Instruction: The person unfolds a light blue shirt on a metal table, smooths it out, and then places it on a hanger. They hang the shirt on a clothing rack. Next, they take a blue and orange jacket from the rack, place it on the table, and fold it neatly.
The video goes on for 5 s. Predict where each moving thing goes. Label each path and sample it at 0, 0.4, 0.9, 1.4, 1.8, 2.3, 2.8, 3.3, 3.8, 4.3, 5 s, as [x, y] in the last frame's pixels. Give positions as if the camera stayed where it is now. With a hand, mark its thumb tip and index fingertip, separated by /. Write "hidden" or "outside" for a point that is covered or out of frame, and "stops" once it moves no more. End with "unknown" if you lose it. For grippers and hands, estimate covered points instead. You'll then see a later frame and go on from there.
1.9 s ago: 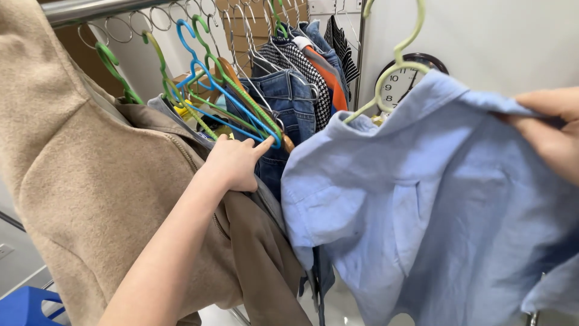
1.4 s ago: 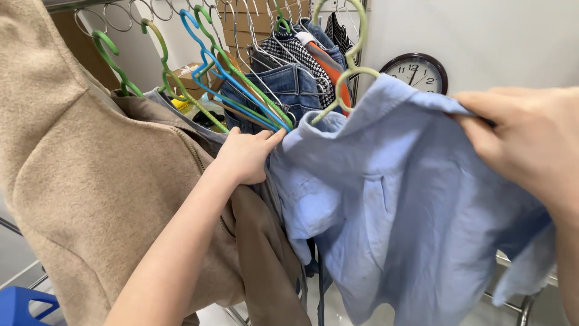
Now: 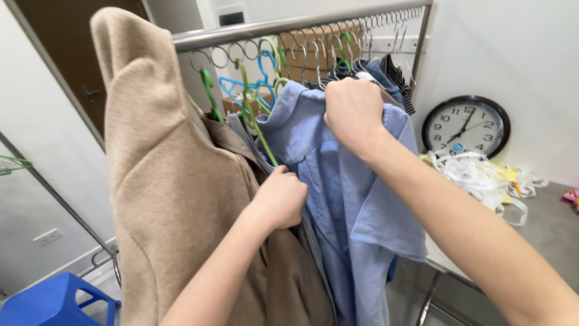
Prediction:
light blue shirt: [348, 190] [339, 186] [332, 189] [325, 183] [336, 183] [337, 186] [331, 187] [319, 192] [306, 228] [279, 242] [279, 242]
pale green plastic hanger: [277, 81] [264, 79] [266, 92] stops
olive green hanger with grey garment: [261, 138] [258, 136] [260, 135] [259, 135] [257, 140] [249, 141] [252, 144] [254, 143] [260, 137] stops
left hand: [295, 209]/[297, 206] [294, 206]/[294, 205] [297, 203]/[300, 202] [295, 206]/[297, 206] [291, 211]/[293, 212] [269, 222]/[273, 223] [278, 221]/[280, 225] [282, 226]/[286, 225] [309, 214]/[308, 208] [404, 248]/[405, 241] outside
right hand: [339, 101]/[339, 105] [327, 104]/[327, 108] [314, 127]/[318, 123] [332, 156]/[325, 125] [301, 210]/[289, 200] [325, 177]/[319, 166] [291, 202]/[281, 193] [300, 246]/[303, 251] [323, 225]/[318, 215] [387, 281]/[386, 280] outside

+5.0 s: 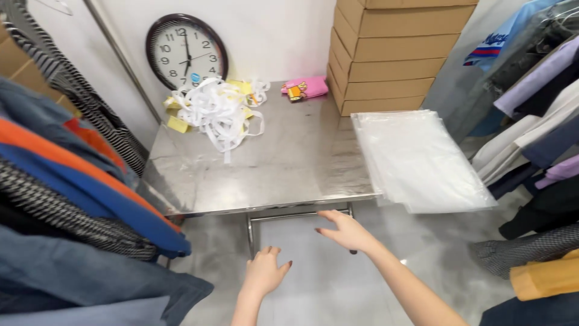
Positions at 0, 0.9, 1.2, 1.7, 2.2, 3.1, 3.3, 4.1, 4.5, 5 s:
blue and orange jacket: [86, 181] [86, 181] [86, 181] [86, 181] [86, 181] [86, 181] [68, 168] [76, 147] [64, 145] [69, 135]
left hand: [289, 263]/[278, 251] [269, 203]/[252, 196] [267, 183]/[253, 177] [288, 162]/[276, 157] [227, 152]/[215, 154] [28, 187]/[3, 178] outside outside outside outside
right hand: [318, 229]/[318, 214] [281, 179]/[286, 165] [280, 160]/[287, 149] [302, 133]/[307, 124] [241, 127]/[234, 124] [6, 90]/outside outside outside outside outside

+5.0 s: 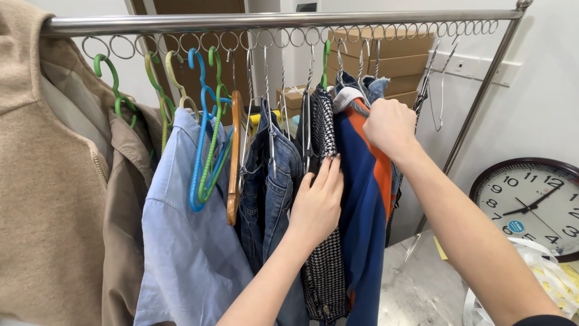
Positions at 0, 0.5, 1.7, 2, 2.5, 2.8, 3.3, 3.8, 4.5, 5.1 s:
blue and orange jacket: [366, 195] [372, 188] [365, 205] [364, 219] [364, 257] [354, 290] [340, 294] [326, 315] outside outside
metal wire hanger: [342, 77] [342, 72] [358, 88] [337, 108] [348, 161] [349, 192] [333, 218] [318, 247] [304, 312] outside
left hand: [332, 197]/[339, 172] [340, 173]/[346, 151] [340, 169]/[342, 154] [337, 166]/[338, 152] [339, 179]/[337, 156] [353, 236]/[329, 242] [338, 274]/[334, 281] [318, 317]/outside outside outside
right hand: [376, 119]/[382, 122] [379, 109]/[384, 112] [374, 134]/[381, 135] [375, 157]/[377, 156] [388, 233]/[387, 228] [367, 286]/[368, 278] outside outside [336, 309]/[332, 262] outside

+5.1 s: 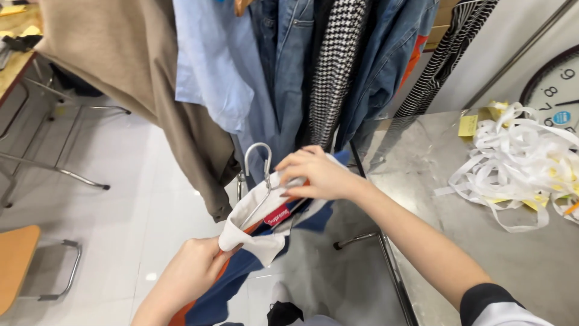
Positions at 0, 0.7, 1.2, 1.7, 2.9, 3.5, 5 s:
blue and orange jacket: [258, 240] [232, 309] [237, 305] [276, 312] [291, 274] [281, 279] [254, 275]
metal wire hanger: [269, 186] [260, 249] [286, 284] [319, 298] [323, 281] [340, 279] [314, 297]
left hand: [235, 249]/[228, 258] [208, 281]/[170, 292] [196, 262]/[185, 259] [242, 244]/[224, 241] [233, 192]/[234, 175] [221, 196]/[219, 200] [201, 195]/[212, 200]
right hand: [286, 193]/[286, 188] [256, 259]/[259, 264] [285, 289]/[286, 292] [289, 297]/[304, 307] [312, 268]/[317, 288] [333, 273]/[341, 290] [305, 290]/[323, 306]

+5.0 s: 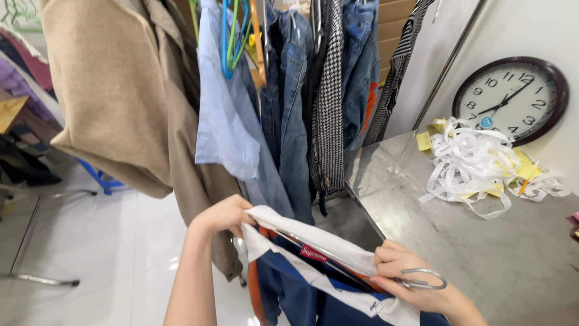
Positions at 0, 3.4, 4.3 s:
blue and orange jacket: [321, 281] [343, 137] [311, 194]
metal wire hanger: [380, 281] outside hidden
left hand: [252, 225]/[260, 228] [345, 132]/[331, 137] [312, 142]/[313, 148]
right hand: [371, 276]/[389, 287] outside [303, 244]/[331, 223]

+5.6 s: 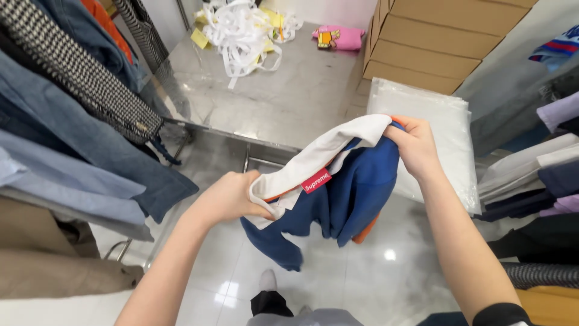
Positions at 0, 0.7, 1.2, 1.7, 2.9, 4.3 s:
blue and orange jacket: [330, 190] [294, 43] [300, 11] [292, 29] [288, 80] outside
left hand: [272, 223]/[257, 192] outside outside [259, 2]/outside [262, 84]/[250, 90] outside
right hand: [372, 126]/[371, 131] outside outside outside [313, 76]/[331, 79] [382, 27]/[384, 18]

